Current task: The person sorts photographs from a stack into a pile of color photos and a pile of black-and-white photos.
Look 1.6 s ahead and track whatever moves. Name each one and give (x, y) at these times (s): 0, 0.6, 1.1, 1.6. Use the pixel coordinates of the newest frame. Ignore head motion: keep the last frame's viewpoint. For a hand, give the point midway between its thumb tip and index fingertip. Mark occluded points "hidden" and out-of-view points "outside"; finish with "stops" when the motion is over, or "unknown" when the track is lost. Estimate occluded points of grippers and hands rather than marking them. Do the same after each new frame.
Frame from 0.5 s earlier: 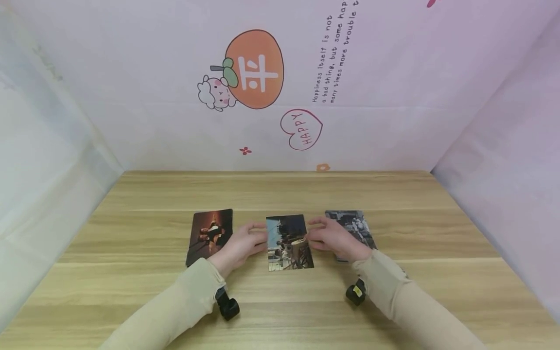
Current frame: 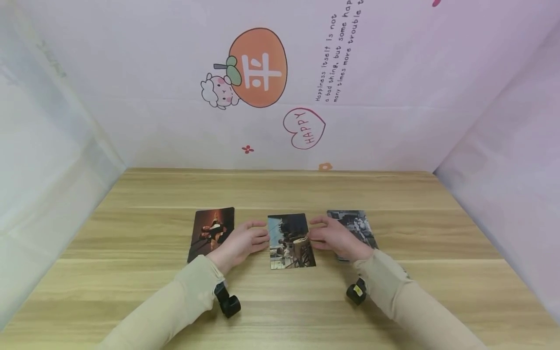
color photo of an outdoor scene with blue sky: (291, 240) (291, 240) (285, 237) (259, 230)
left hand: (271, 228) (270, 228) (272, 230) (246, 223)
right hand: (315, 227) (316, 229) (308, 228) (285, 224)

